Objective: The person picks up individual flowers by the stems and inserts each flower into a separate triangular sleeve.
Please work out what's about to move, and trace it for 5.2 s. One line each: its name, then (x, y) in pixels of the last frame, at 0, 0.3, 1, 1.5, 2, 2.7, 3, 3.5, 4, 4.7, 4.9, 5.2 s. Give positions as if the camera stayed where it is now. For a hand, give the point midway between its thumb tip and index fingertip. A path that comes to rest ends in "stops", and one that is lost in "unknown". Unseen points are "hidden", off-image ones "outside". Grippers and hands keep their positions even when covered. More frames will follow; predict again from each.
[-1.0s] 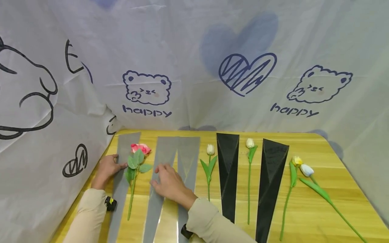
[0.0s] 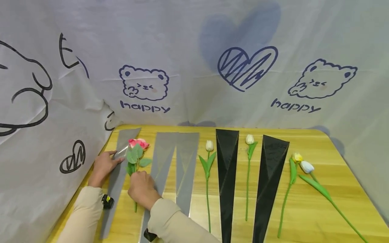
pink artificial rose: (136, 159) (142, 155) (212, 132) (228, 132) (231, 132) (235, 127) (239, 124) (243, 112) (252, 103) (263, 102) (269, 101) (279, 102)
translucent gray triangular sleeve: (119, 175) (118, 174) (145, 165) (162, 169) (164, 169) (170, 167) (170, 165) (174, 162) (181, 158) stops
left hand: (122, 153) (119, 156) (143, 142) (166, 141) (164, 140) (166, 134) (170, 141) (173, 139) (182, 134) (189, 140) stops
right hand: (136, 184) (150, 174) (216, 148) (234, 148) (237, 152) (236, 150) (236, 147) (234, 135) (235, 126) (239, 122) (241, 121) (244, 119)

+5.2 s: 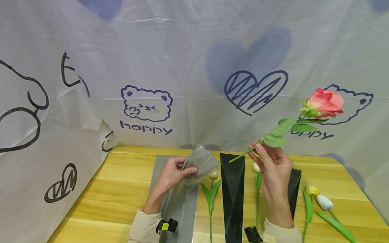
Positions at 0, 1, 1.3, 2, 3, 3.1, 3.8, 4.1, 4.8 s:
pink artificial rose: (291, 126) (249, 134) (241, 137) (239, 141) (244, 150) (244, 151) (242, 152) (234, 156) (226, 163)
translucent gray triangular sleeve: (185, 186) (192, 187) (193, 187) (195, 188) (197, 187) (197, 187) (203, 190) stops
left hand: (195, 165) (204, 165) (207, 166) (206, 167) (209, 169) (209, 170) (213, 175) (214, 173) (215, 168)
right hand: (253, 143) (224, 152) (219, 155) (227, 154) (249, 146) (248, 145) (247, 144) (238, 147) (231, 155)

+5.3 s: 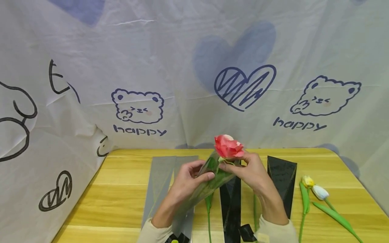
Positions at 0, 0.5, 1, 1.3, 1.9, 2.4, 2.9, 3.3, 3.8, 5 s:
pink artificial rose: (217, 166) (212, 158) (208, 153) (211, 152) (223, 164) (220, 170) (214, 179) (212, 188) (192, 184) (127, 178)
translucent gray triangular sleeve: (200, 191) (202, 185) (203, 186) (207, 190) (205, 199) (204, 199) (204, 201) (203, 203) (185, 202) (120, 198)
left hand: (212, 167) (204, 159) (204, 154) (208, 157) (214, 168) (214, 168) (216, 161) (218, 159) (191, 155) (133, 166)
right hand: (220, 156) (228, 145) (221, 152) (224, 150) (240, 137) (235, 144) (226, 140) (219, 143) (231, 133) (217, 183)

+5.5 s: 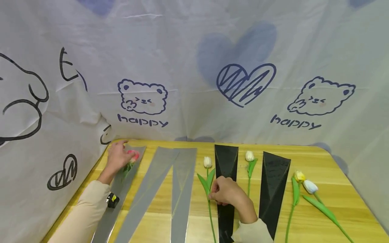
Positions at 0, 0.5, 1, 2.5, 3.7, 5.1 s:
translucent gray triangular sleeve: (150, 186) (156, 185) (159, 184) (189, 185) (194, 168) (196, 172)
white artificial tulip: (208, 196) (210, 196) (216, 194) (239, 150) (247, 137) (236, 133)
left hand: (135, 147) (161, 162) (164, 158) (185, 159) (186, 157) (200, 167)
right hand: (208, 194) (206, 200) (212, 196) (235, 156) (240, 143) (228, 143)

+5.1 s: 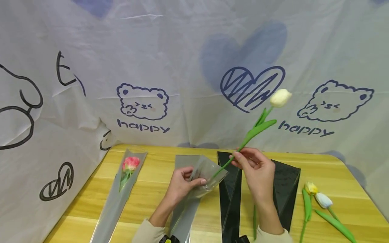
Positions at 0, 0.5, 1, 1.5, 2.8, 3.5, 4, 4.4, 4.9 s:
translucent gray triangular sleeve: (194, 194) (195, 196) (196, 197) (195, 198) (203, 207) stops
white artificial tulip: (243, 145) (216, 159) (219, 164) (219, 162) (231, 177) (228, 174) (221, 180) (218, 183) (216, 188)
left hand: (202, 176) (203, 172) (206, 175) (206, 175) (215, 189) (214, 186) (212, 183) (213, 179) (214, 177)
right hand: (232, 152) (211, 167) (213, 171) (213, 169) (245, 150) (248, 149) (236, 154) (228, 158) (225, 164)

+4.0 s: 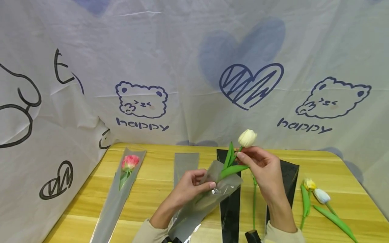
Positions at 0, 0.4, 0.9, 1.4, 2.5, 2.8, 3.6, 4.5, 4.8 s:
translucent gray triangular sleeve: (202, 204) (201, 202) (202, 202) (200, 204) (195, 194) (207, 190) (212, 186) (213, 180) (215, 173)
white artificial tulip: (221, 178) (218, 180) (216, 185) (212, 188) (199, 181) (211, 181) (214, 177) (215, 170) (216, 166)
left hand: (212, 181) (213, 176) (214, 174) (214, 173) (201, 156) (197, 152) (198, 157) (197, 148) (195, 144)
right hand: (235, 152) (228, 155) (224, 161) (220, 168) (220, 158) (229, 154) (232, 149) (239, 137) (240, 132)

